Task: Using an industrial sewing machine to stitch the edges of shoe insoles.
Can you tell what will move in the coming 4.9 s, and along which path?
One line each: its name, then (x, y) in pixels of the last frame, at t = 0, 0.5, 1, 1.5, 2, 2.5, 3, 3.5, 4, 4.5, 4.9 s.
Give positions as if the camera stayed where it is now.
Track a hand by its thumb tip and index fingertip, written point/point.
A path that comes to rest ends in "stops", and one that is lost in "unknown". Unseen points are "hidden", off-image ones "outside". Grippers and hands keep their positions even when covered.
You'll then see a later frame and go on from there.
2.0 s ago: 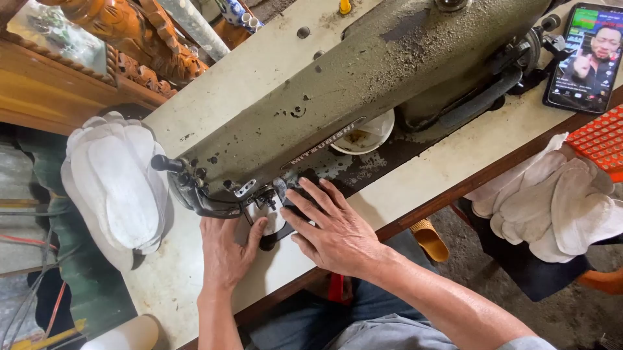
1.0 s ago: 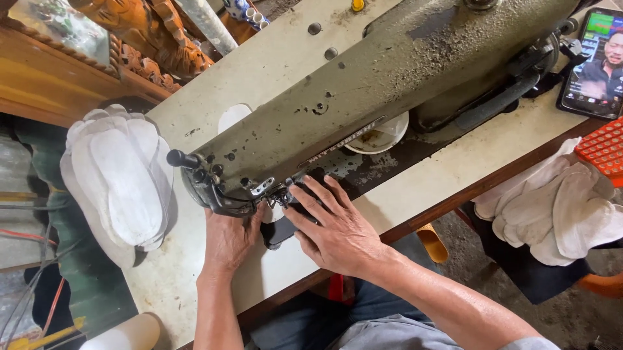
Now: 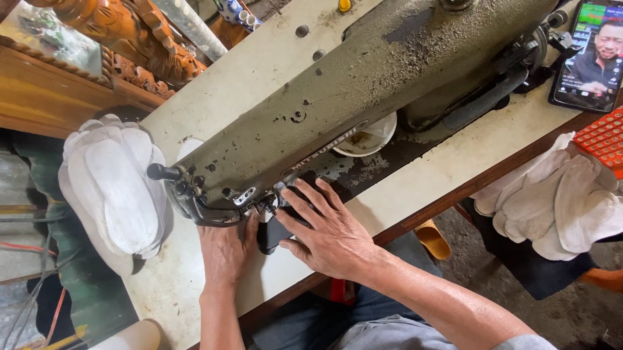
white fabric insole: (224, 178) (212, 210) (225, 237) (251, 242) (277, 250) (285, 252) (280, 249) (276, 244) (274, 239) (272, 234) (270, 230)
left hand: (254, 214)/(245, 204) (259, 231)/(247, 215) (265, 240)/(249, 219) (272, 258)/(251, 235) (296, 275)/(276, 254) (328, 297)/(296, 263) (314, 294)/(286, 262) (289, 283)/(270, 253) (293, 283)/(272, 252) (293, 279)/(269, 248) (285, 275)/(265, 245)
right hand: (281, 244)/(277, 213) (282, 245)/(278, 212) (281, 246)/(277, 211) (280, 246)/(277, 211) (286, 237)/(278, 212) (295, 232)/(282, 211) (301, 233)/(283, 212) (298, 234)/(284, 213) stops

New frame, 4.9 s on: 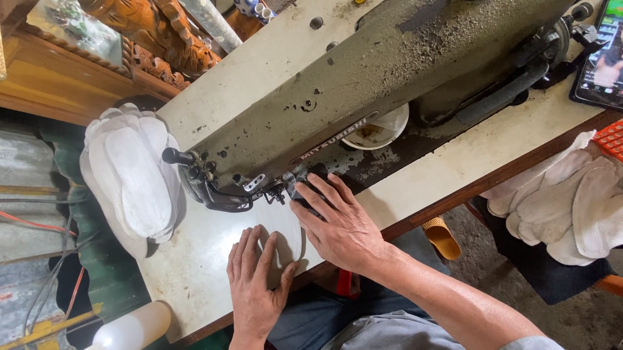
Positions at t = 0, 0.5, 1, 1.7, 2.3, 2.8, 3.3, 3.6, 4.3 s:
white fabric insole: (279, 221) (278, 217) (278, 213) (278, 212) (278, 209) (279, 205) (277, 202) (277, 200) (269, 201)
left hand: (293, 265)/(274, 234) (288, 258)/(271, 232) (286, 253)/(269, 228) (275, 239)/(269, 217) (275, 232)/(261, 209) (270, 226)/(258, 204) (262, 219)/(258, 205) (263, 216)/(257, 208) (267, 217)/(258, 202)

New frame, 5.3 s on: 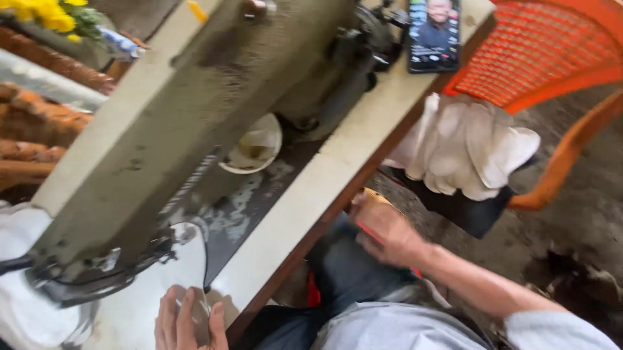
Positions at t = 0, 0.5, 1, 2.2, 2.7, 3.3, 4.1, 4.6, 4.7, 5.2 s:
white fabric insole: (187, 277) (207, 274) (204, 272) (172, 278) (172, 281) (182, 271) (179, 269) (179, 268) (178, 267) (178, 259)
white fabric insole: (484, 148) (484, 148) (466, 176) outside outside outside outside outside outside (191, 349)
left hand: (218, 301)/(191, 292) (253, 299)/(230, 288) (275, 298)/(230, 279) (249, 312)/(195, 310) (231, 315)/(202, 307) (235, 316)/(209, 306) (224, 331)/(216, 318) (224, 316)/(219, 305) (225, 315)/(217, 307) (236, 298)/(219, 286)
right hand: (364, 233)/(356, 218) (466, 180)/(482, 157) (484, 162)/(488, 163) outside/(266, 334) unknown

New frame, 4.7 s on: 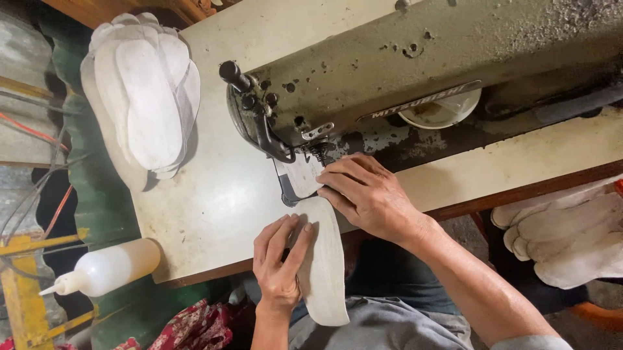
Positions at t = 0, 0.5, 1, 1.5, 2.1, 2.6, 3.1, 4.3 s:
white fabric insole: (304, 167) (310, 160) (310, 160) (310, 160) (310, 160) (310, 160) (310, 160) (286, 38)
white fabric insole: (322, 261) (323, 250) (317, 234) (313, 232) (314, 233) (324, 234) (314, 219) (327, 200)
left hand: (307, 234)/(309, 224) (313, 225)/(313, 206) (297, 215)/(305, 190) (304, 220)/(302, 183) (306, 218)/(303, 180) (313, 215)/(308, 183) (279, 207)/(287, 181) (350, 14)/outside
right hand: (322, 189)/(320, 180) (622, 135)/(614, 115) outside outside (363, 214)/(348, 195) (347, 203)/(323, 194) (338, 207)/(317, 187) (341, 218)/(337, 189)

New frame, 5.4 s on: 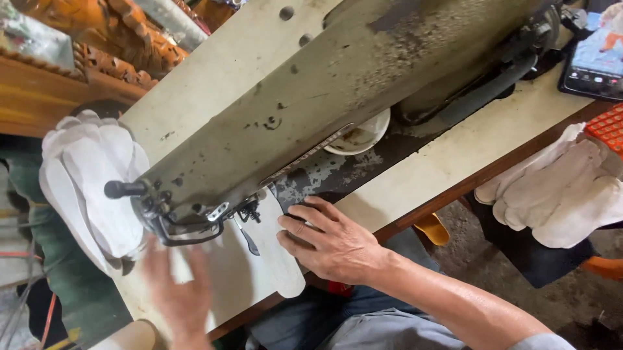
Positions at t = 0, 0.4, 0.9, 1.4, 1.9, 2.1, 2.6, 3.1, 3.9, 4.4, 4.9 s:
white fabric insole: (270, 243) (271, 239) (270, 228) (267, 227) (264, 225) (264, 223) (263, 225) (261, 228) (261, 217) (259, 214) (258, 207)
left hand: (192, 245)/(167, 234) (263, 254)/(243, 229) (269, 257)/(249, 230) (269, 258)/(250, 230) (274, 262)/(260, 237) (273, 268)/(256, 236) (261, 252)/(248, 232) (256, 244)/(243, 221) (238, 219)/(230, 206) (235, 214)/(225, 198) (229, 208)/(224, 198)
right hand: (291, 240)/(285, 237) (290, 247)/(278, 233) (293, 261)/(277, 243) (289, 269)/(282, 257) (290, 264)/(277, 252) (288, 267)/(275, 248) (279, 263)/(274, 240) (283, 254)/(278, 238) (283, 254)/(281, 235) (281, 259)/(281, 233) (280, 260)/(281, 231)

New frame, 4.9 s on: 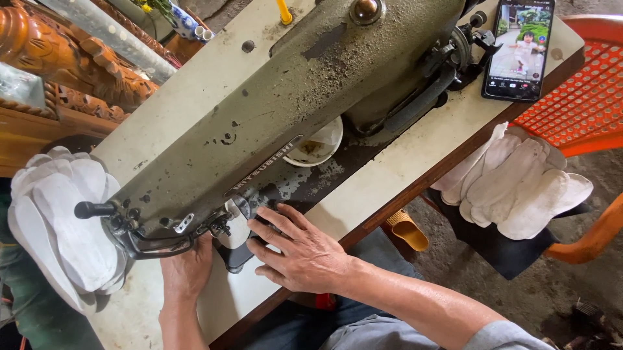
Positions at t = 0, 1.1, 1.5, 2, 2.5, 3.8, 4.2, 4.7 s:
white fabric insole: (234, 226) (225, 223) (203, 242) (226, 258) (242, 253) (239, 244) (238, 240) (234, 244)
left hand: (205, 229)/(199, 219) (196, 232)/(194, 221) (209, 254)/(205, 248) (254, 286)/(235, 271) (307, 294)/(267, 272) (286, 293)/(262, 268) (270, 286)/(248, 265) (260, 282)/(242, 260)
right hand: (253, 271)/(252, 242) (255, 265)/(252, 246) (256, 266)/(253, 245) (254, 269)/(250, 245) (255, 280)/(254, 260) (260, 274)/(256, 254) (259, 270)/(255, 254) (256, 269)/(252, 252)

